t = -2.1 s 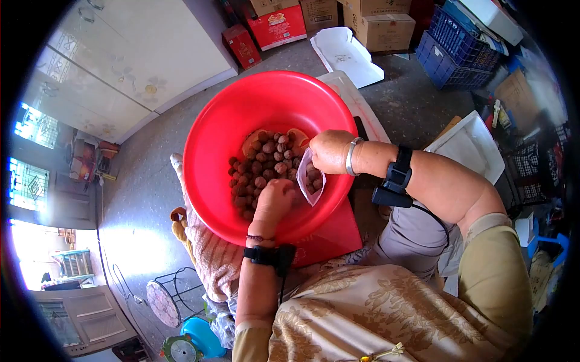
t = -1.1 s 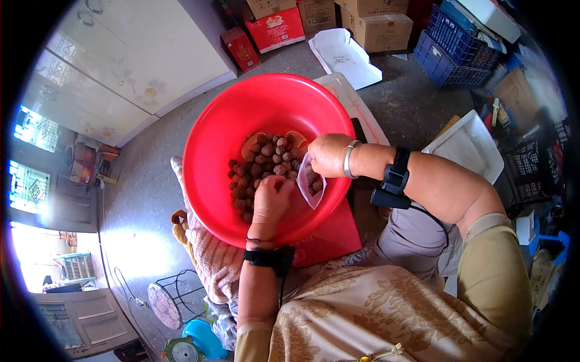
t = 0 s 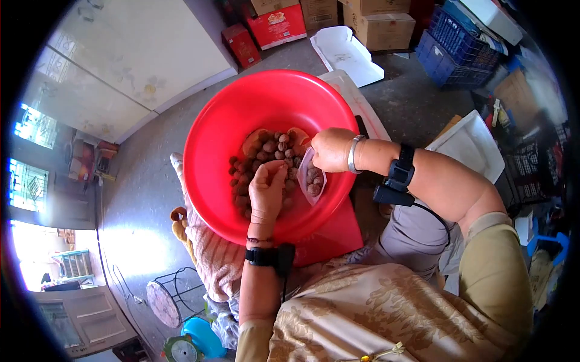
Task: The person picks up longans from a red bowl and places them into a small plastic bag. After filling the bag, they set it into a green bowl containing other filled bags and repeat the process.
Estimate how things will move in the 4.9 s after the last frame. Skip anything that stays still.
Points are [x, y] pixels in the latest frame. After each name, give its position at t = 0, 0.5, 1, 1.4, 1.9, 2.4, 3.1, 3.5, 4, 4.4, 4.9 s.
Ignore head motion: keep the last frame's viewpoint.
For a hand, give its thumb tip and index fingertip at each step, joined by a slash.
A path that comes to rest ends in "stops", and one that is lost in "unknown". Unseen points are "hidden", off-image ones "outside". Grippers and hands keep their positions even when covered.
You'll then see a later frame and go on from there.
left hand: [285, 169]/[284, 161] [290, 199]/[294, 197] [285, 201]/[284, 204] [275, 164]/[273, 159] [282, 176]/[277, 170] [246, 202]/[234, 193] [278, 177]/[274, 169] [288, 176]/[281, 160] [236, 186]/[231, 175] [242, 191]/[238, 178] [274, 174]/[269, 164]

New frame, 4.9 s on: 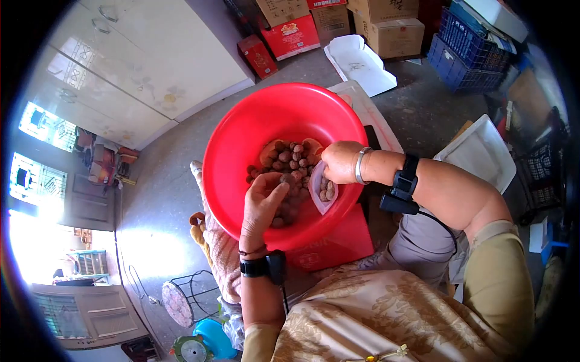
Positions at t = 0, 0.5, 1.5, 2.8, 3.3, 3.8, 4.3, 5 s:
brown longan: hidden hidden hidden [278, 189] [287, 176] hidden hidden hidden
left hand: [285, 182]/[280, 173] [279, 178]/[273, 167] [282, 192]/[278, 192] [278, 193]/[278, 181] [286, 176]/[281, 171] [313, 186]/[302, 176] [309, 178]/[307, 173] [262, 209]/[261, 204]

